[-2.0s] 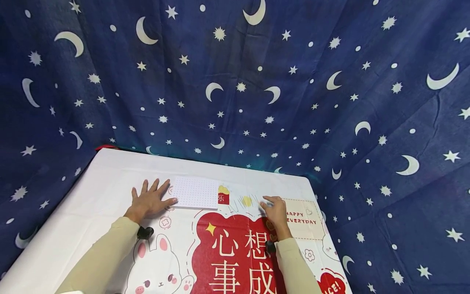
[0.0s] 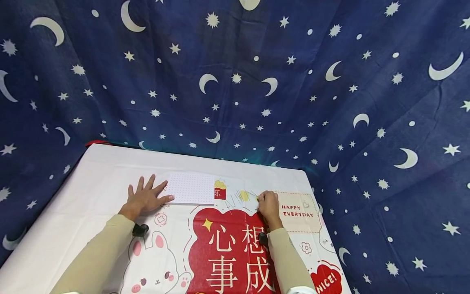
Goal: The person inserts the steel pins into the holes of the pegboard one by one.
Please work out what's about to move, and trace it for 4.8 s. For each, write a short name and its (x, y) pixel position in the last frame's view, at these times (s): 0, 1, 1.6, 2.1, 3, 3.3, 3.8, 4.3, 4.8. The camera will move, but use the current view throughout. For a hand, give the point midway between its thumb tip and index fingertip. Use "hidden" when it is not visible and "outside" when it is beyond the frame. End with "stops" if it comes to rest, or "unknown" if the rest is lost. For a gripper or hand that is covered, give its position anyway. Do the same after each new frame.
thin steel pin: (253, 194) (248, 181) (238, 177) (229, 173) (215, 175) (210, 176) (201, 175) (191, 174) (186, 178)
right hand: (262, 199) (252, 186) (241, 183) (231, 178) (217, 177) (213, 175) (204, 172) (191, 173) (187, 177)

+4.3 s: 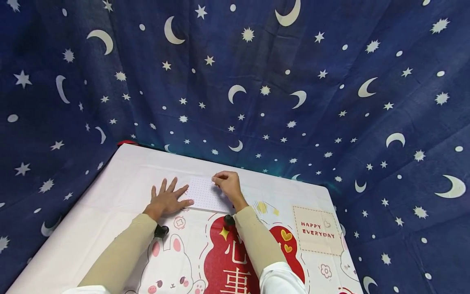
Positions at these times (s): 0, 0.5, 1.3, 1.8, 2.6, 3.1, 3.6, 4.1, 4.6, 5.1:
thin steel pin: (213, 180) (208, 183) (205, 184) (203, 184) stops
right hand: (214, 179) (209, 182) (207, 182) (204, 182) stops

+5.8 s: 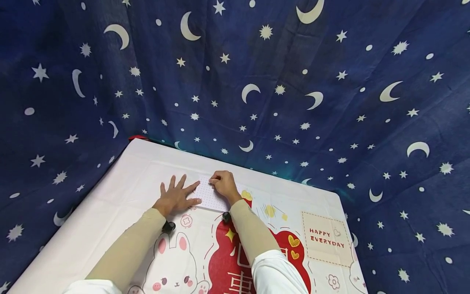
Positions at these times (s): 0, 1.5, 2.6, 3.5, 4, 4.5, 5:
thin steel pin: hidden hidden (274, 207) (276, 205) (276, 197) (260, 188) (235, 180)
right hand: (211, 182) (269, 192) (280, 207) (281, 206) (280, 198) (263, 188) (237, 177)

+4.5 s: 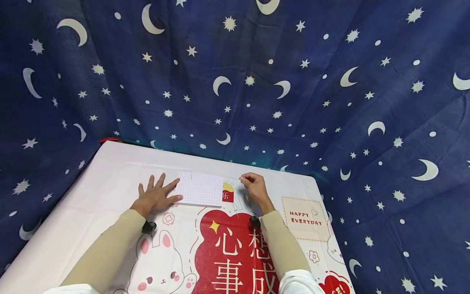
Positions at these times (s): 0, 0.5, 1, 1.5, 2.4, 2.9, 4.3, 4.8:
thin steel pin: (239, 179) (214, 174) (201, 174) (198, 176) stops
right hand: (242, 178) (215, 171) (202, 172) (199, 176) (198, 177) stops

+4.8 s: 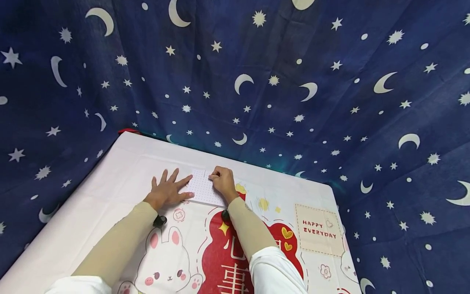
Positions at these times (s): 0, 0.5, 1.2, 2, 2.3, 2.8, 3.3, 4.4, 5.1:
thin steel pin: hidden hidden hidden hidden (265, 203) (266, 202) (266, 201) (246, 184) (222, 177)
right hand: (211, 178) (211, 178) (236, 177) (274, 200) (269, 201) (269, 203) (268, 202) (247, 182) (224, 173)

